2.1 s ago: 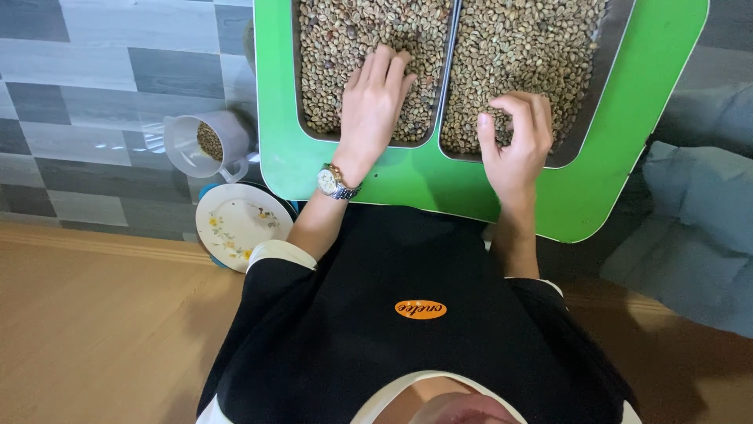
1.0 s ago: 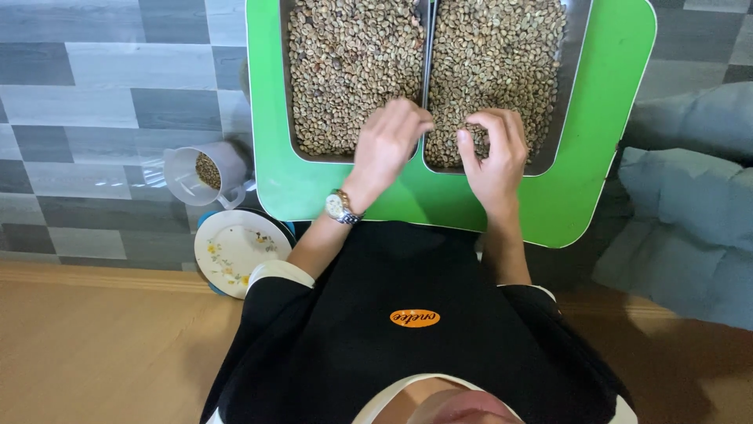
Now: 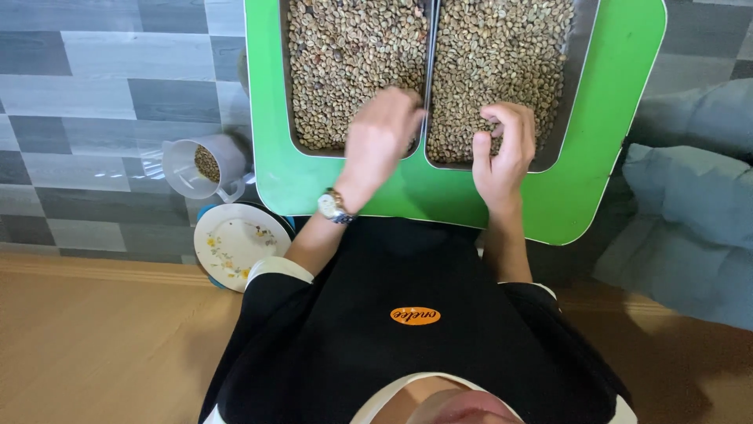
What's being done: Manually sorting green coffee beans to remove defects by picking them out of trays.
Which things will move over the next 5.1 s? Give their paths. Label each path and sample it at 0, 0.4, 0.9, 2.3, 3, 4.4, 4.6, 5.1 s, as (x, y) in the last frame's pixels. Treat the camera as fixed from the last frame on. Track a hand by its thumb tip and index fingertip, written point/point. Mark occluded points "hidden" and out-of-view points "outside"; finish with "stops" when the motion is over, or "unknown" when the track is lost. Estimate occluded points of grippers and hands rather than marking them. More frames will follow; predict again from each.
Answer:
left hand: (427, 109)/(415, 104) (382, 97)/(378, 92) (395, 97)/(389, 102) (455, 138)/(438, 137) (400, 110)/(381, 87) (415, 116)/(419, 118) (449, 131)/(450, 133) (455, 132)/(456, 132)
right hand: (478, 128)/(482, 109) (471, 127)/(479, 111) (469, 127)/(472, 114) (465, 126)/(469, 132) (465, 125)/(466, 131) (456, 130)/(463, 131) stops

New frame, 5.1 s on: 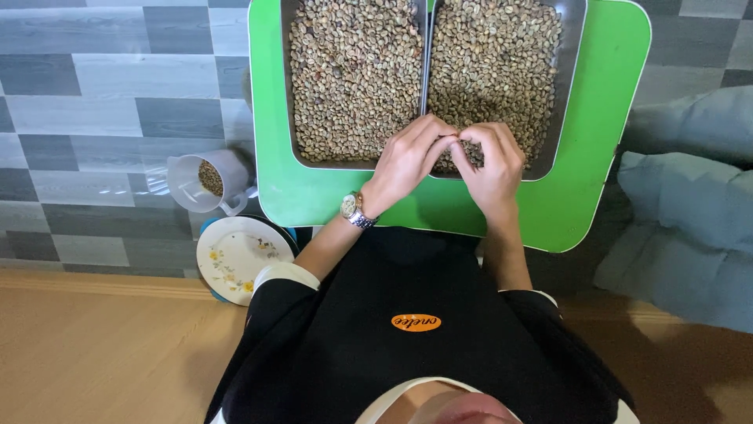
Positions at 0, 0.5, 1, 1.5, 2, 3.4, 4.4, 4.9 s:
left hand: (453, 137)/(454, 137) (454, 136)/(453, 139) (454, 135)/(449, 139) (460, 139)/(447, 140) (457, 140)/(446, 145) (419, 108)/(407, 44) (363, 72)/(383, 67) (365, 32)/(377, 37)

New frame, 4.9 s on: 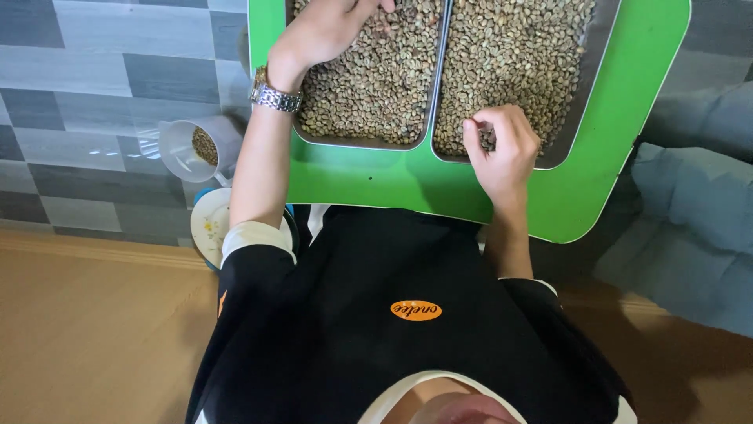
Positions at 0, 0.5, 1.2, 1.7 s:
small handful of green coffee beans: (376, 24) (371, 31) (365, 35) hidden
left hand: outside/(390, 4) outside/(387, 8) (363, 12)/(382, 19) (382, 42)/(393, 36)

